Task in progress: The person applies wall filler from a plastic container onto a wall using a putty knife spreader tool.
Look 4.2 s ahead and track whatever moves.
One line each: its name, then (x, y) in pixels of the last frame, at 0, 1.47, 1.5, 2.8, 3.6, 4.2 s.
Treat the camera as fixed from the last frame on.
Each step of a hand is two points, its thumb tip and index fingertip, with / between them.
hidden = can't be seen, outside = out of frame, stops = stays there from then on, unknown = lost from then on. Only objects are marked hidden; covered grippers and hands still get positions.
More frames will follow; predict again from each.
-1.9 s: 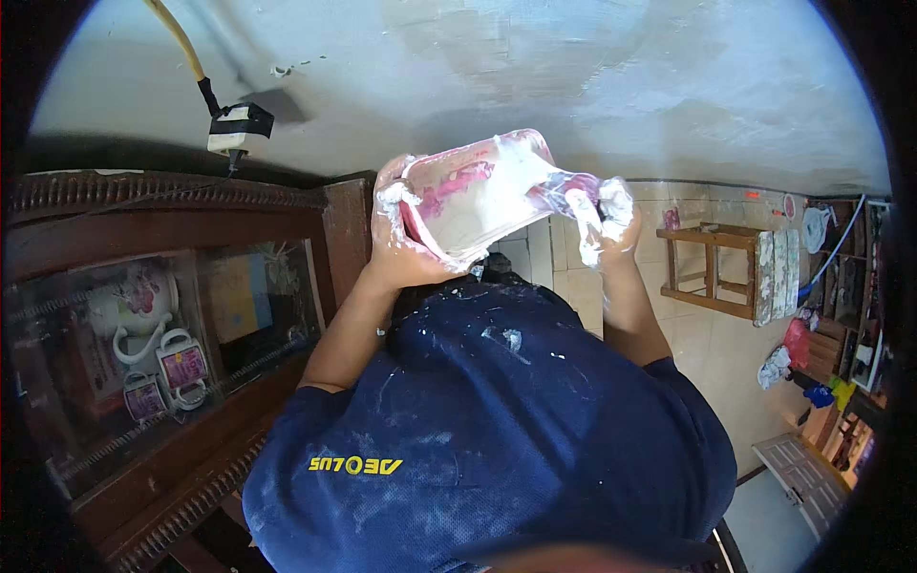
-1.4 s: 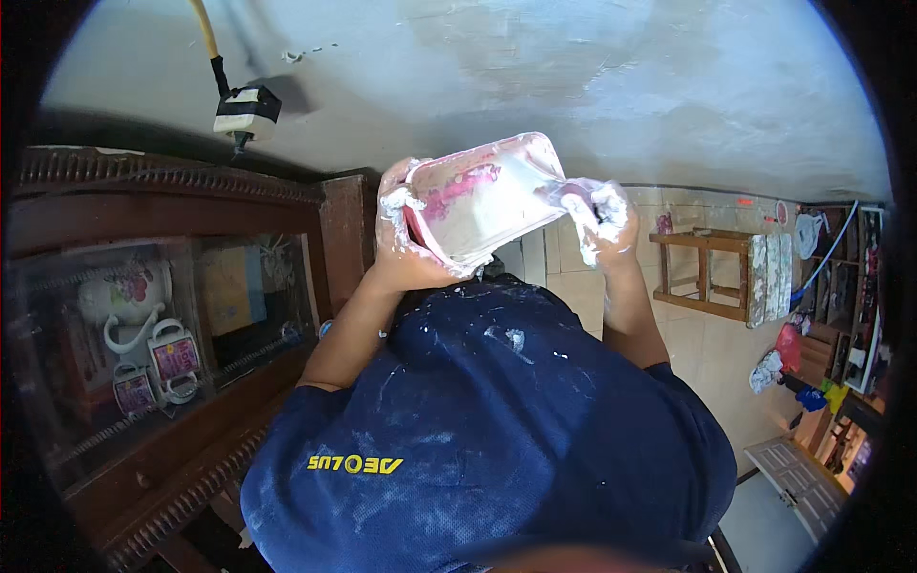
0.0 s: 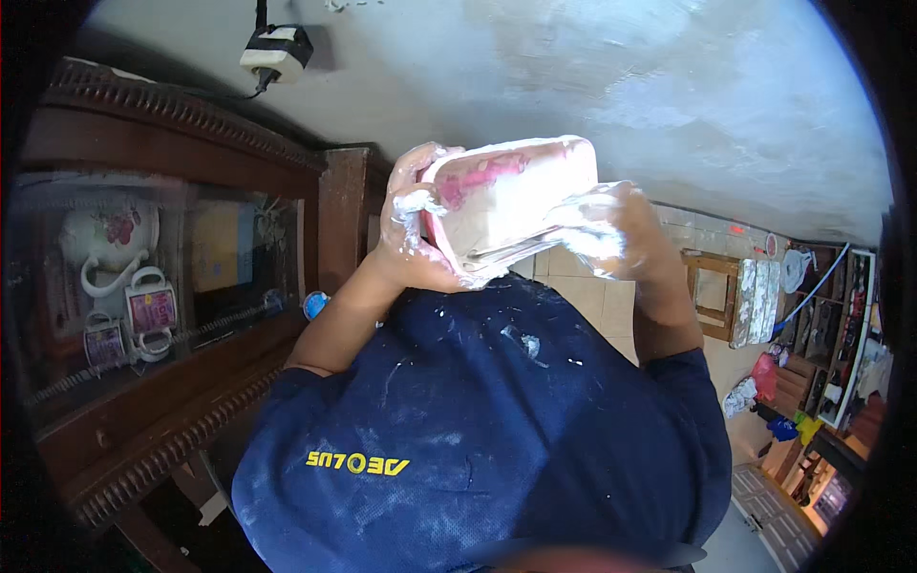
pink plastic filler container: (506, 203) (486, 203) (487, 201) (451, 248) (486, 287) (699, 364)
red putty knife spreader: (552, 229) (532, 205) (532, 205) (465, 236) (546, 279) (736, 366)
left hand: (491, 267)/(457, 168) (493, 258)/(440, 175) (493, 257)/(441, 172) (442, 316)/(396, 196) (461, 339)/(441, 250) (674, 398)/(684, 351)
right hand: (575, 240)/(567, 206) (550, 244)/(523, 199) (554, 245)/(524, 200) (507, 269)/(493, 235) (552, 305)/(549, 274) (738, 384)/(749, 371)

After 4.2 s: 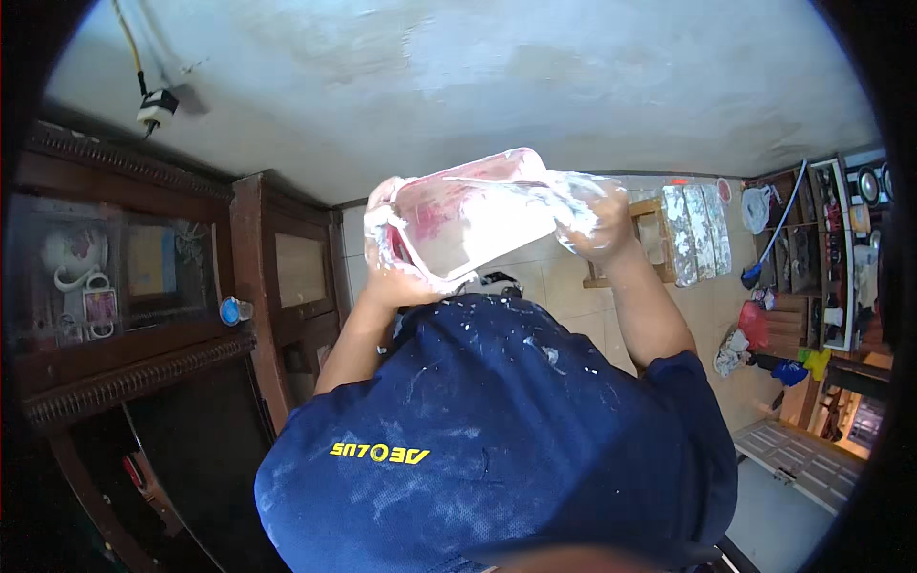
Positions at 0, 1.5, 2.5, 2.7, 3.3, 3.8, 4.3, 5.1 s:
pink plastic filler container: (470, 213) (635, 176) (256, 115) (187, 145) (152, 163) (151, 183) (139, 210) (125, 248)
red putty knife spreader: (516, 186) (660, 161) hidden hidden hidden hidden (238, 47) hidden
left hand: (463, 275)/(413, 199) (638, 221)/(608, 159) (276, 174)/(200, 133) (199, 194)/(148, 157) (157, 208)/(127, 163) (158, 223)/(123, 182) (147, 251)/(120, 208) (144, 281)/(105, 245)
right hand: (553, 217)/(547, 184) (685, 162)/(674, 155) outside outside outside unknown

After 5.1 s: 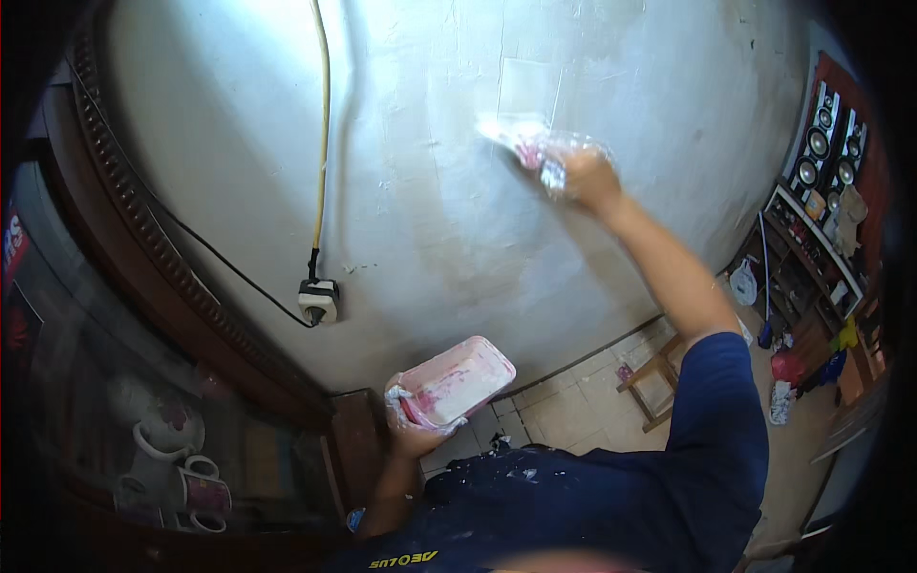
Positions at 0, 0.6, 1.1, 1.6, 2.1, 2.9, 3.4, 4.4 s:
pink plastic filler container: (456, 382) (441, 387) (414, 366) (405, 356) (416, 364) (423, 365) (449, 337) (498, 285)
red putty knife spreader: (521, 140) (494, 274) (442, 351) (459, 380) (463, 336) (486, 383) (520, 333) (551, 289)
left hand: (467, 418)/(419, 377) (457, 417)/(403, 379) (430, 394)/(383, 361) (420, 384)/(375, 355) (434, 393)/(387, 357) (439, 392)/(399, 358) (467, 366)/(420, 330) (509, 315)/(469, 277)
right hand: (549, 175)/(537, 148) (512, 292)/(499, 279) (464, 355)/(462, 343) (503, 389)/(480, 377) (481, 347)/(481, 336) (501, 377)/(498, 374) (540, 335)/(536, 327) (571, 280)/(565, 278)

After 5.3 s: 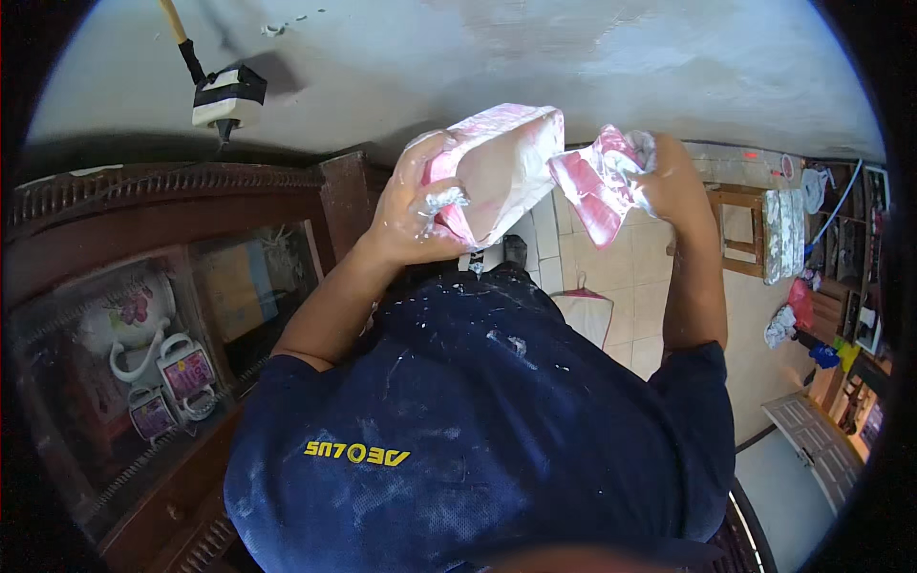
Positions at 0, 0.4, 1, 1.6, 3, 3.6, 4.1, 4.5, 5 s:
pink plastic filler container: (496, 172) (498, 204) (510, 191) (496, 228) (385, 236) (475, 222) (443, 219) (486, 227) (484, 209)
red putty knife spreader: (596, 186) (571, 214) (548, 247) (630, 219) (610, 119) hidden (629, 62) hidden outside
left hand: (484, 224)/(467, 180) (479, 258)/(482, 215) (497, 241)/(496, 191) (519, 270)/(430, 207) (407, 288)/(339, 221) (489, 268)/(402, 202) (458, 261)/(369, 198) (492, 267)/(403, 197) (492, 253)/(401, 183)
right hand: (623, 162)/(631, 147) (592, 191)/(599, 193) (546, 219)/(538, 217) (683, 215)/(663, 196) (675, 142)/(654, 118) unknown

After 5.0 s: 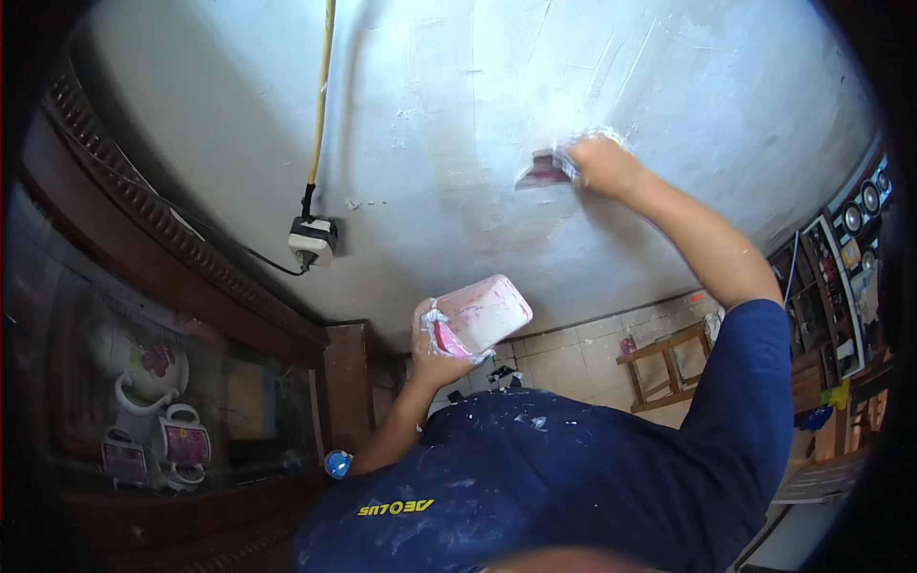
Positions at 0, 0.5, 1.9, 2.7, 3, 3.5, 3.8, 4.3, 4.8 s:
pink plastic filler container: (480, 317) (467, 309) (476, 307) (485, 309) (482, 304) (484, 308) (490, 309) (472, 317) (447, 335)
red putty knife spreader: (547, 169) (532, 179) (611, 148) (612, 100) (581, 190) (570, 210) (621, 45) (567, 30) (511, 70)
left hand: (484, 346)/(440, 300) (480, 343)/(427, 295) (482, 341)/(435, 299) (492, 342)/(446, 297) (485, 339)/(440, 295) (493, 341)/(445, 299) (498, 347)/(446, 303) (481, 353)/(430, 310) (459, 372)/(403, 327)
right hand: (574, 168)/(563, 155) (561, 184)/(551, 167) (644, 142)/(638, 122) (642, 116)/(637, 93) (610, 201)/(600, 181) (592, 215)/(586, 198) (667, 45)/(661, 20) (620, 32)/(609, 0) (553, 65)/(554, 35)

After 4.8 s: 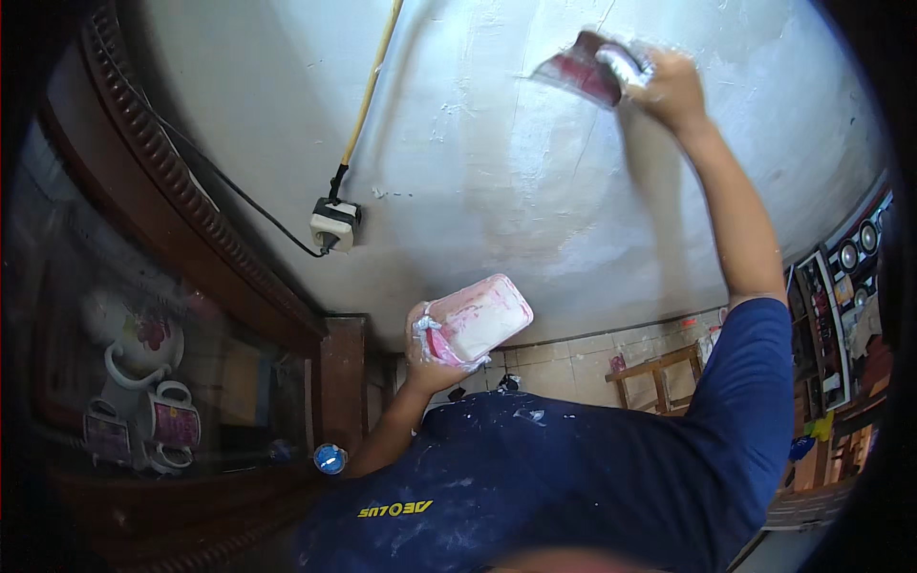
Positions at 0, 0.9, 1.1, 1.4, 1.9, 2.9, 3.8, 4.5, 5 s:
pink plastic filler container: (479, 318) (443, 309) (448, 316) (450, 315) (464, 327) (429, 343) (440, 334) (440, 331) (431, 329)
red putty knife spreader: (582, 72) (547, 217) (644, 50) (567, 210) (619, 78) (513, 264) (565, 165) (574, 125) (526, 231)
left hand: (486, 357)/(434, 307) (451, 349)/(407, 299) (452, 357)/(407, 308) (459, 359)/(411, 306) (468, 370)/(417, 318) (433, 385)/(390, 331) (444, 376)/(401, 326) (445, 371)/(396, 319) (436, 368)/(385, 319)
right hand: (620, 75)/(624, 49) (570, 224)/(566, 208) (681, 52)/(688, 26) (593, 211)/(585, 189) (656, 84)/(656, 68) (534, 279)/(529, 261) (586, 175)/(592, 151) (600, 130)/(609, 109) (545, 240)/(543, 224)

